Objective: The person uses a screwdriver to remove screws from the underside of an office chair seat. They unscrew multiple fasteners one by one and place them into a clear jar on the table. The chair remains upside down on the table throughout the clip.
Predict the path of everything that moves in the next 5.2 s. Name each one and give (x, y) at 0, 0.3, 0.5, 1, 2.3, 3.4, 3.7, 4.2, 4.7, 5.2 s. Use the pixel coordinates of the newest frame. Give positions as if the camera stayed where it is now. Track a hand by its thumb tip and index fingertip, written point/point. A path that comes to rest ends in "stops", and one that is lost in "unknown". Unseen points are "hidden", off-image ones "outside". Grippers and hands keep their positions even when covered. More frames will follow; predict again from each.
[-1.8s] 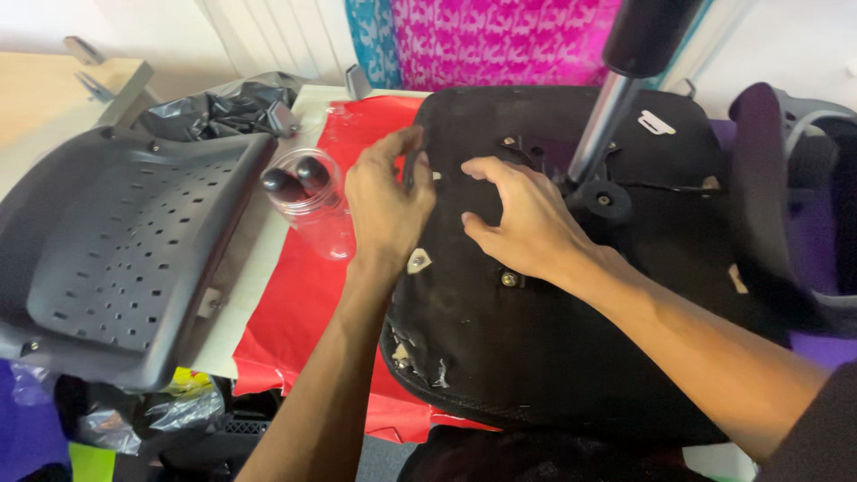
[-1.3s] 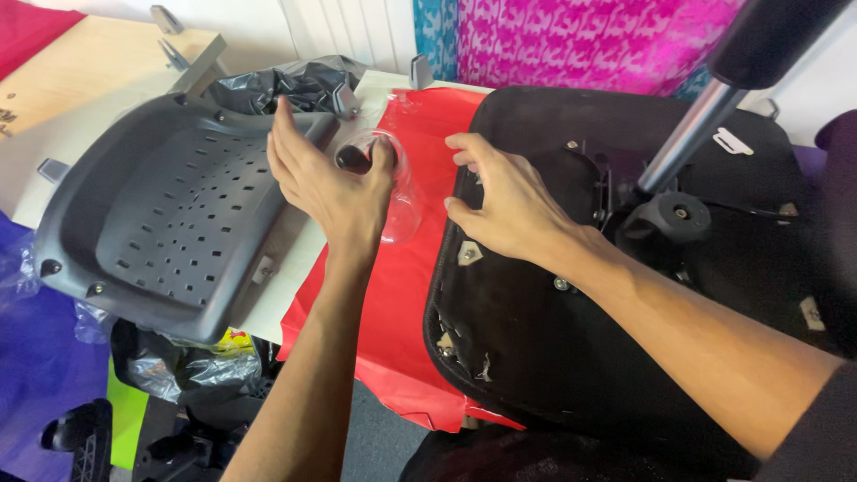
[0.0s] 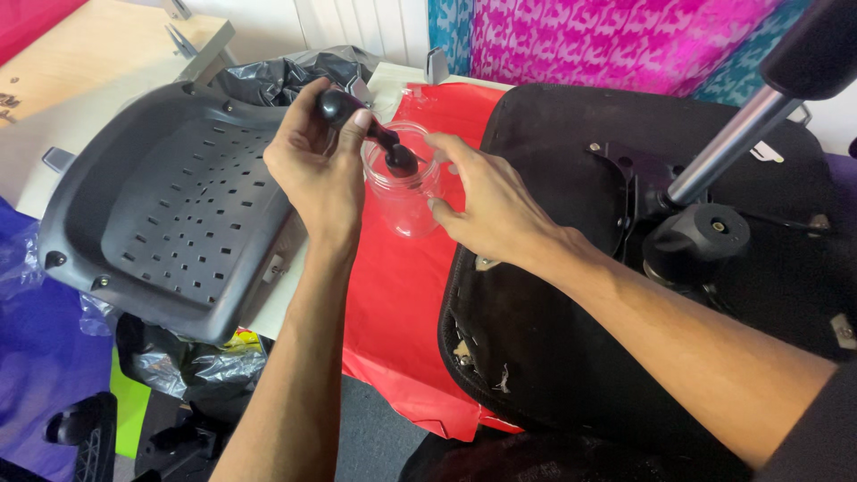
black-handled screwdriver: (371, 127) (361, 111) (381, 100) (459, 106) (615, 153) (605, 175) (614, 171) (611, 172) (578, 171) (549, 180)
left hand: (361, 114)/(334, 80) (351, 91)/(314, 54) (387, 85)/(346, 34) (493, 119)/(464, 47) (490, 192)/(513, 171) (580, 231)/(584, 223) (573, 228)/(572, 225) (570, 231)/(572, 227) (553, 226)/(546, 229) (533, 230)/(539, 227)
right hand: (431, 202)/(432, 133) (453, 192)/(466, 127) (438, 182)/(448, 112) (442, 131)/(447, 81) (585, 142)/(613, 132) (579, 190)/(606, 150) (584, 185)/(611, 143) (582, 190)/(603, 164) (544, 187)/(566, 139) (517, 200)/(540, 163)

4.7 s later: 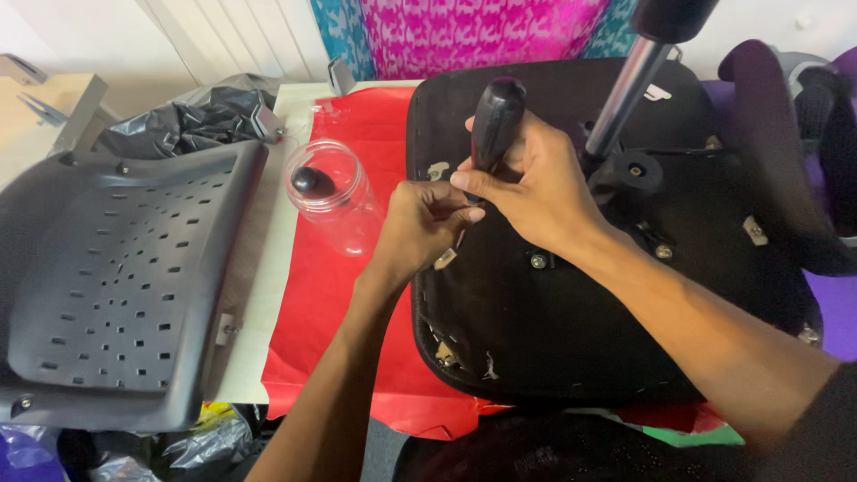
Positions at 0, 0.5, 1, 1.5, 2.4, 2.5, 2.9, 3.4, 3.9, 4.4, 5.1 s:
black-handled screwdriver: (485, 158) (466, 171) (466, 179) (463, 181) (465, 185) (464, 186) (458, 182) (445, 186) (442, 186) (446, 178) (430, 175)
left hand: (481, 213)/(475, 217) (465, 219)/(470, 215) (468, 225)/(471, 228) (467, 223)/(470, 230) (459, 229)/(466, 227) (459, 229)/(463, 229) (459, 225)/(466, 220) (458, 223)/(463, 226) (455, 223)/(463, 223) (459, 225)/(464, 224) (454, 221)/(451, 233)
right hand: (459, 179)/(471, 127) (438, 196)/(451, 155) (431, 206)/(450, 169) (431, 213)/(446, 170) (451, 218)/(435, 173) (451, 217)/(437, 182) (437, 216)/(444, 178) (442, 217)/(440, 197) (438, 217)/(443, 196) (438, 211)/(442, 185) (440, 209)/(421, 163)

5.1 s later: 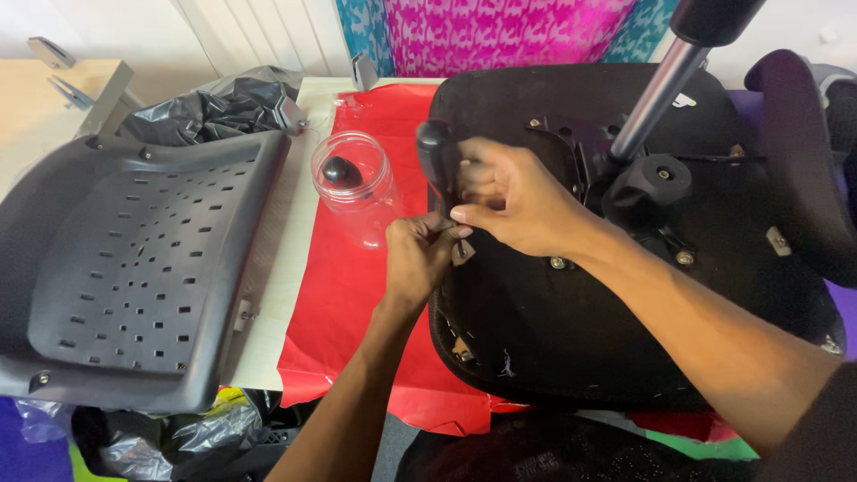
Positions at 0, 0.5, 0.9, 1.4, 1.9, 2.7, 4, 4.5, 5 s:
black-handled screwdriver: (443, 181) (461, 192) (466, 192) (457, 183) (475, 180) (467, 179) (469, 182) (475, 194) (474, 182)
left hand: (465, 227)/(462, 238) (465, 233)/(472, 230) (464, 234)/(477, 230) (468, 232)/(476, 230) (467, 231)/(475, 228) (467, 234)/(480, 223) (470, 237)/(480, 220) (474, 236)/(477, 235) (476, 233)/(484, 227)
right hand: (457, 215)/(437, 169) (453, 227)/(460, 194) (449, 230)/(447, 178) (443, 221)/(453, 196) (455, 220)/(461, 177) (458, 219)/(477, 190) (452, 221)/(461, 187) (454, 229)/(453, 185) (446, 213)/(471, 198)

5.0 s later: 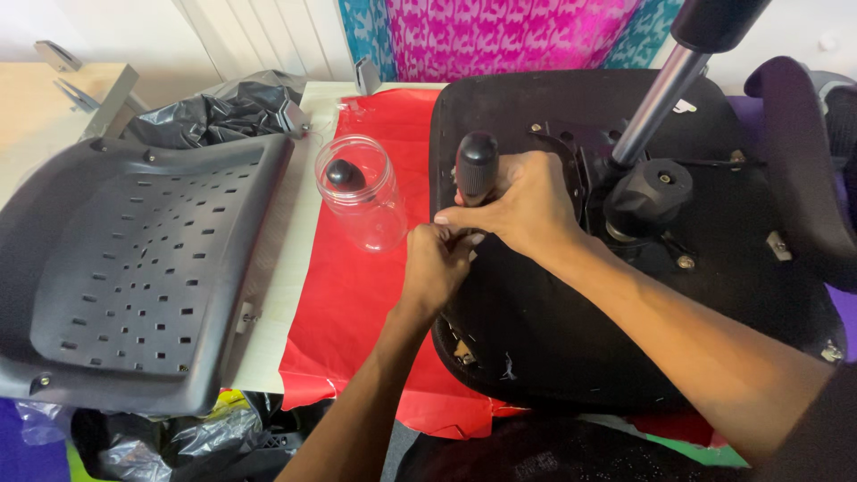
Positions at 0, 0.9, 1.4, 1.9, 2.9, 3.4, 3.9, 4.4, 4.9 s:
right hand: (446, 218)/(469, 203) (469, 221)/(459, 190) (452, 220)/(469, 187) (466, 223)/(461, 182) (466, 225)/(456, 198) (461, 225)/(463, 207) (461, 218)/(455, 197) (472, 220)/(461, 186) (454, 229)/(461, 214)

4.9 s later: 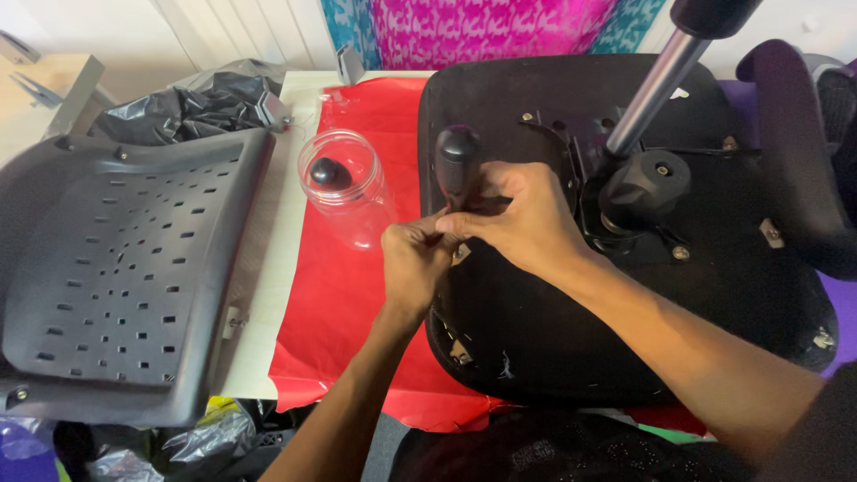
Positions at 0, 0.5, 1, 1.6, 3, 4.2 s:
black-handled screwdriver: (455, 185) (458, 191) (464, 183) (479, 191) (471, 194) (472, 188)
left hand: (467, 226)/(470, 226) (467, 236)/(462, 239) (465, 227)/(474, 230) (468, 232)/(469, 232) (469, 243)/(462, 248) (463, 231)/(460, 244)
right hand: (448, 225)/(456, 209) (462, 231)/(440, 194) (460, 221)/(459, 196) (446, 223)/(470, 196) (468, 233)/(448, 202) (446, 222)/(454, 194)

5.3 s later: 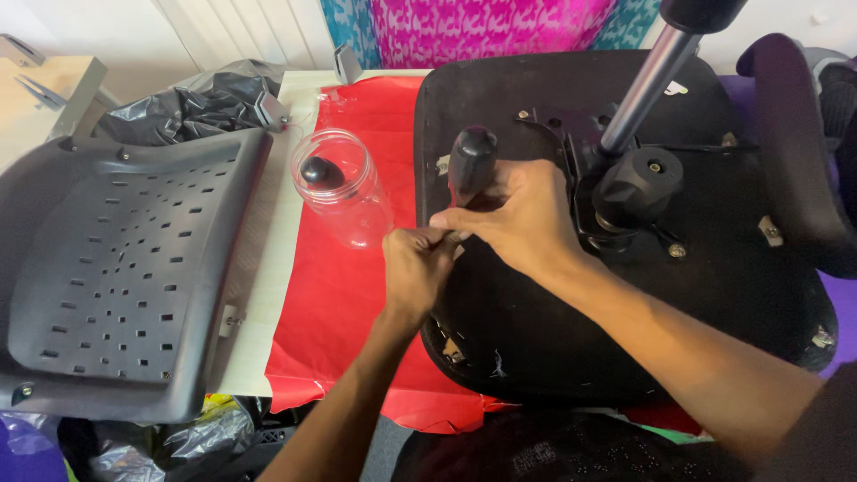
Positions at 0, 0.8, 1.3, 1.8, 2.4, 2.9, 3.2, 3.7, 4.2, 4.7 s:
black-handled screwdriver: (465, 185) (447, 186) (464, 181) (463, 177) (472, 178) (470, 170) (469, 169) (463, 171) (469, 173) (469, 179)
left hand: (465, 231)/(452, 248) (458, 231)/(462, 228) (466, 236)/(467, 234) (465, 229)/(466, 227) (463, 230)/(466, 230) (467, 222)/(470, 224) (467, 226)/(472, 223) (467, 226)/(471, 229) (470, 228)/(471, 230) (469, 232)/(471, 237)
right hand: (446, 222)/(455, 181) (441, 220)/(449, 197) (469, 213)/(448, 182) (445, 216)/(447, 177) (456, 226)/(447, 175) (448, 211)/(454, 173) (450, 213)/(455, 175) (448, 212)/(452, 173) (458, 211)/(444, 172) (464, 215)/(444, 175)

